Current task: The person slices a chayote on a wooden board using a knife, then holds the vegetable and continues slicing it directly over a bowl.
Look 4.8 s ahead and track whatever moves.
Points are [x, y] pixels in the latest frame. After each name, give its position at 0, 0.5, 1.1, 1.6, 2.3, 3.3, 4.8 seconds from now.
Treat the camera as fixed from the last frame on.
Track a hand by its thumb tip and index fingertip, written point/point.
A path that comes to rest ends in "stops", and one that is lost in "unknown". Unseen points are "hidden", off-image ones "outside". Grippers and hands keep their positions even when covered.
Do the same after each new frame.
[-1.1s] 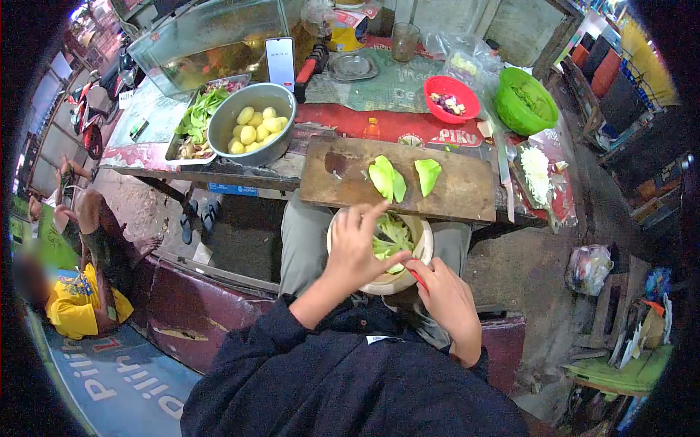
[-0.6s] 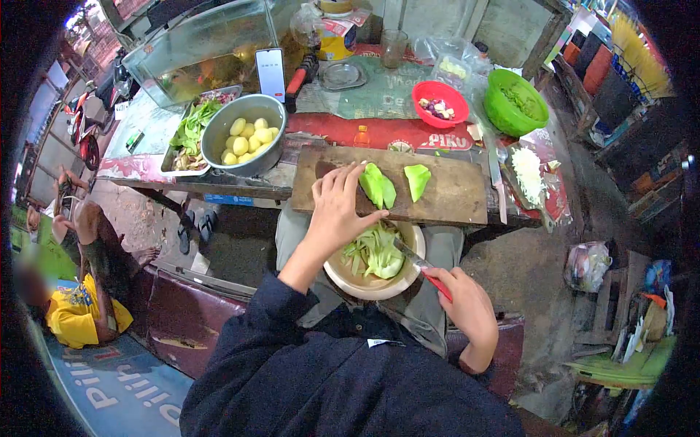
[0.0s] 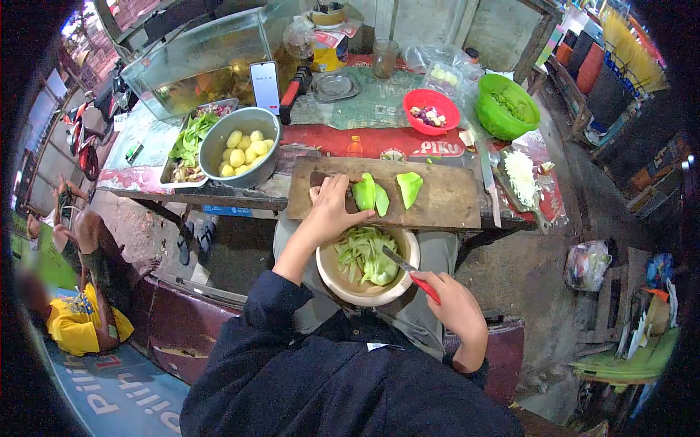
red-handled knife: [410, 271] [411, 271] [412, 268] [398, 247] [361, 222] [357, 222] [358, 214]
green chayote wedge: [363, 193] [364, 194] [355, 202] [333, 216] [341, 202] stops
left hand: [370, 215]/[357, 181] [372, 217]/[355, 181] [361, 217]/[350, 188] [330, 210]/[334, 187] [340, 200]/[335, 188] [341, 197]/[337, 195] [339, 197]/[333, 200]
right hand: [429, 297]/[418, 275] [430, 299]/[420, 276] [432, 298]/[423, 274] [406, 268]/[400, 241] [364, 247]/[365, 216] [367, 254]/[365, 227] [369, 241]/[363, 213]

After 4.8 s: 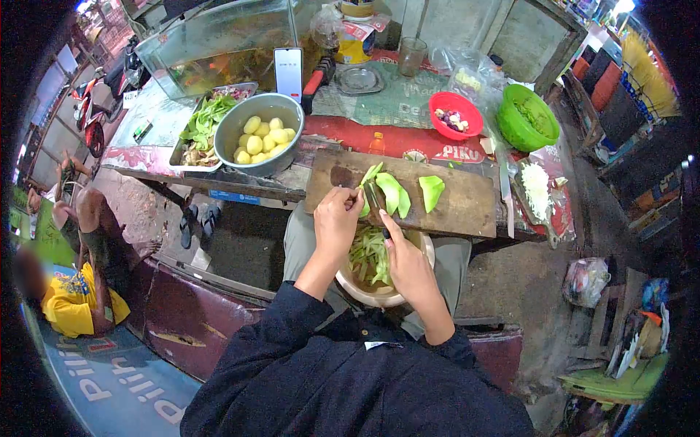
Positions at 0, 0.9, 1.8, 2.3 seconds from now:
red-handled knife: [381, 214] [370, 211] [369, 215] [372, 229]
right hand: [389, 243]/[385, 214] [377, 248]/[378, 216] [376, 253]/[378, 222] [375, 264]/[379, 231]

